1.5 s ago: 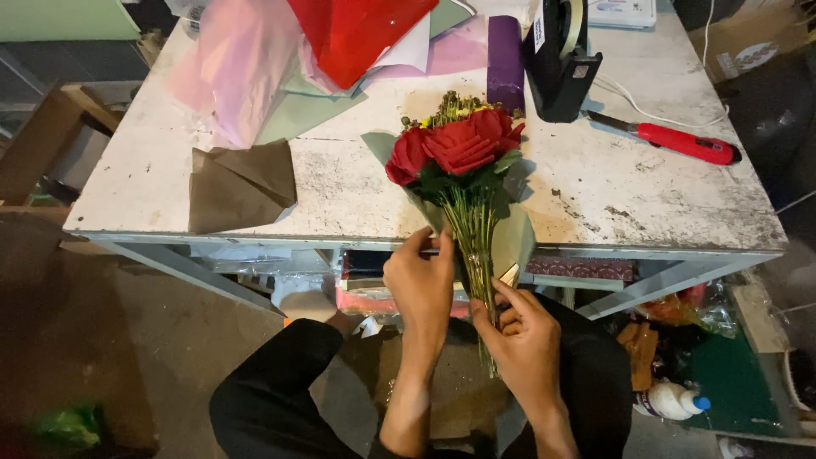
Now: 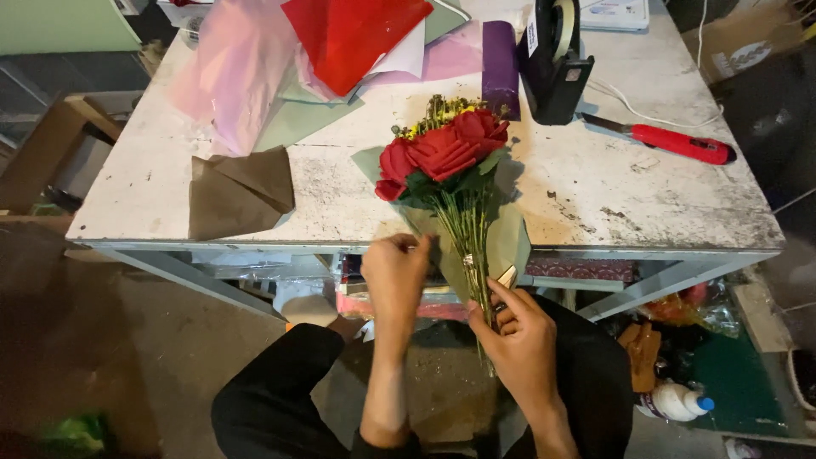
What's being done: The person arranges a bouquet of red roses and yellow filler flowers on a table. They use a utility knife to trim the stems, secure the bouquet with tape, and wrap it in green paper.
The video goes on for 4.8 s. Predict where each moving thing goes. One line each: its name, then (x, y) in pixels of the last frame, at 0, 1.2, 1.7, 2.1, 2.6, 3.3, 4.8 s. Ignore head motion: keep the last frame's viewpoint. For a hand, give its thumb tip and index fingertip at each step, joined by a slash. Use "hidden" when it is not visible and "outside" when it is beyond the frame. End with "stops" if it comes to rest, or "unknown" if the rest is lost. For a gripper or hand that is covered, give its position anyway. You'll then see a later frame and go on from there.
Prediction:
bouquet of red roses and yellow flowers: (456, 181) (450, 182) (452, 185) (453, 184) (455, 186) (487, 173) (471, 185)
left hand: (427, 235)/(426, 268) (421, 215)/(404, 237) (421, 220)/(417, 262) (408, 210)/(398, 234) (451, 249)/(440, 290) (443, 243)/(436, 285) (451, 248)/(457, 281)
right hand: (471, 308)/(487, 275) (469, 309)/(485, 274) (471, 309)/(485, 276) (470, 309)/(486, 275) (473, 312)/(489, 277) (495, 321)/(513, 290) (490, 307)/(504, 280)

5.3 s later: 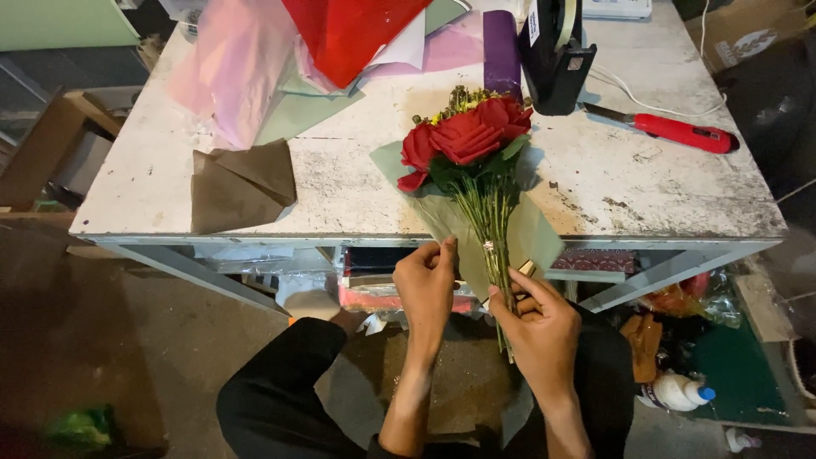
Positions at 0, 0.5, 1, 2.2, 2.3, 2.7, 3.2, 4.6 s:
left hand: (452, 237)/(449, 278) (447, 200)/(422, 238) (429, 193)/(411, 221) (467, 246)/(469, 270) (472, 236)/(470, 266) (462, 225)/(444, 268) (464, 228)/(451, 261) (461, 235)/(448, 249)

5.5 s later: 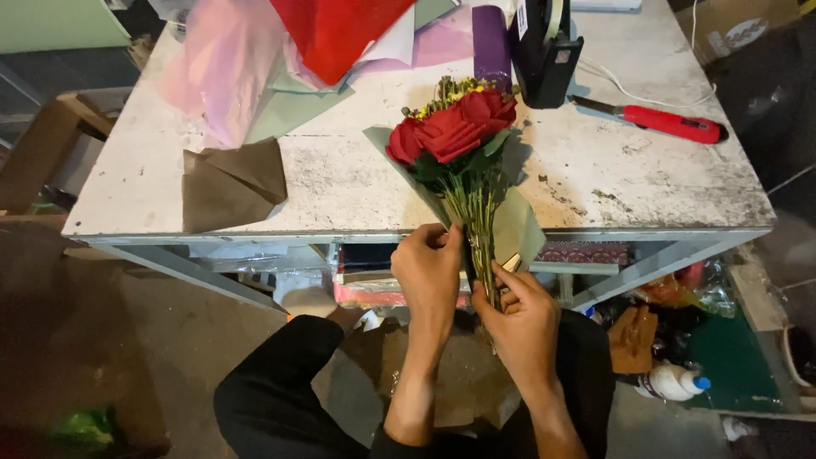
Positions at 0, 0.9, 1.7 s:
left hand: (456, 226)/(451, 236) (482, 242)/(466, 260) (484, 243)/(463, 263)
right hand: (477, 289)/(492, 259) (495, 305)/(493, 260) (483, 292)/(492, 267)

